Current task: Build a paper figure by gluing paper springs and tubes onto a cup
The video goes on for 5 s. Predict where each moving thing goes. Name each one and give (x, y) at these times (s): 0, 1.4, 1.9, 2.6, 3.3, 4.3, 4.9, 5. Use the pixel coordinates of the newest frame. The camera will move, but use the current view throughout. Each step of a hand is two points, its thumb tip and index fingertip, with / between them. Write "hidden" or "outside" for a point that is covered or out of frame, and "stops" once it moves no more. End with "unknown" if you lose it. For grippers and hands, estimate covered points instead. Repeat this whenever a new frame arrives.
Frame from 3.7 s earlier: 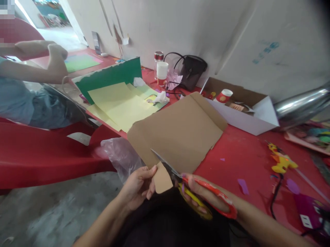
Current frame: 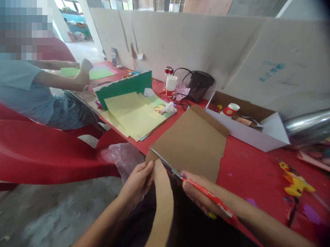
red and yellow scissors: (191, 184) (251, 179) (258, 186) stops
large brown cardboard sheet: (192, 144) (204, 148) stops
left hand: (157, 160)/(152, 177) (129, 185)/(137, 177) (167, 164)/(179, 159) (170, 160)/(179, 158) (191, 170)/(194, 172) (182, 165)/(199, 169) (173, 148)/(176, 146) (150, 131)/(148, 130)
right hand: (181, 184)/(187, 193) (260, 183)/(259, 179) (217, 199)/(211, 185) (226, 192)/(220, 185) (217, 185)/(206, 175) (225, 191)/(209, 178) (222, 191)/(216, 173) (224, 182)/(222, 189)

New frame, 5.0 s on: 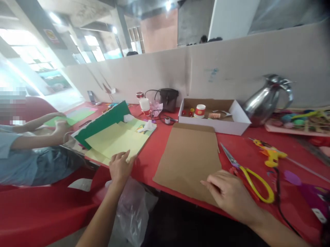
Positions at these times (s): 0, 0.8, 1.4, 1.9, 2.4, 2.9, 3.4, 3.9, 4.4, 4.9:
pale yellow paper sheet: (116, 141) (175, 199) (184, 144) (185, 149) (186, 152) (185, 153) (185, 153) (186, 151) stops
left hand: (135, 156)/(133, 156) (171, 188)/(176, 190) (170, 163)/(176, 170) (168, 158)/(167, 160) (170, 160)/(170, 163) (161, 166)/(168, 164) (162, 166)/(163, 168) (161, 160)/(165, 156) (177, 174)/(182, 164) (177, 172)/(183, 163)
right hand: (205, 182)/(207, 189) (220, 189)/(190, 185) (215, 183)/(203, 163) (209, 170)/(205, 164) (217, 169)/(204, 164) (215, 172)/(204, 169) (211, 172)/(210, 175) (212, 173)/(212, 176) (211, 172)/(213, 175) (207, 179)/(198, 168)

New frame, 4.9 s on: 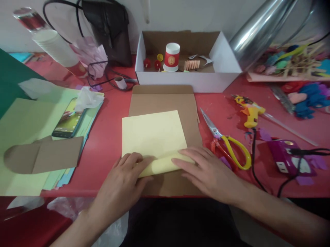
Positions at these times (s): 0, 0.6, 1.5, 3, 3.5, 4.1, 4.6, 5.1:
pale yellow paper sheet: (155, 142) (154, 142) (154, 144) (154, 138) (155, 130) (155, 126) (155, 134) (149, 100)
left hand: (146, 174)/(154, 158) (138, 170)/(142, 158) (137, 167)/(141, 155) (134, 143)/(133, 140) (134, 131)/(136, 129) (137, 123)/(138, 116) (135, 132)/(137, 125) (123, 119)/(111, 99)
right hand: (187, 173)/(174, 162) (184, 164)/(173, 156) (182, 164)/(178, 154) (176, 144)/(171, 140) (175, 133)/(172, 122) (171, 121)/(171, 118) (171, 135)/(168, 126) (183, 101)/(179, 103)

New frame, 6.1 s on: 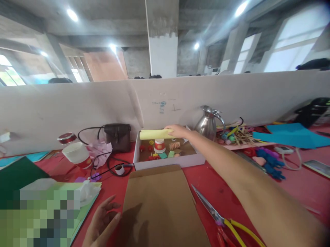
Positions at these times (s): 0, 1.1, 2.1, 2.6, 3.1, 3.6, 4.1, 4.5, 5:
pale yellow paper sheet: (156, 134) outside outside outside (154, 241) (154, 240) (156, 242) (155, 243) (152, 243)
left hand: (121, 212)/(115, 198) outside/(133, 239) outside outside outside outside outside/(108, 230) outside/(129, 236) outside/(167, 232)
right hand: (169, 134)/(165, 130) outside/(185, 226) outside (200, 237)/outside (200, 232)/(192, 207) (200, 233)/(191, 222) (203, 236)/(192, 221) outside/(171, 236) outside/(171, 237)

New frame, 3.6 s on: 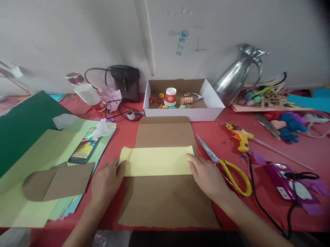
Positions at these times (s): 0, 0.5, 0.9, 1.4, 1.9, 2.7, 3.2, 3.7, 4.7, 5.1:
pale yellow paper sheet: (157, 161) (158, 162) (157, 163) (155, 162) (155, 162) (159, 160) (155, 163) (157, 162) (170, 178) (167, 168)
left hand: (122, 164)/(119, 168) (123, 165)/(122, 151) (123, 169)/(138, 157) (161, 174)/(167, 158) (173, 191)/(174, 165) (130, 166)/(123, 155) (127, 166)/(119, 151) (122, 162)/(118, 143) (147, 205)/(172, 194) (158, 211)/(168, 204)
right hand: (193, 162)/(187, 156) (195, 164)/(188, 155) (193, 170)/(170, 161) (191, 171)/(170, 161) (190, 167)/(173, 157) (186, 199)/(181, 173) (187, 195)/(181, 175) (184, 163)/(179, 140) (194, 198)/(180, 198) (189, 206)/(180, 201)

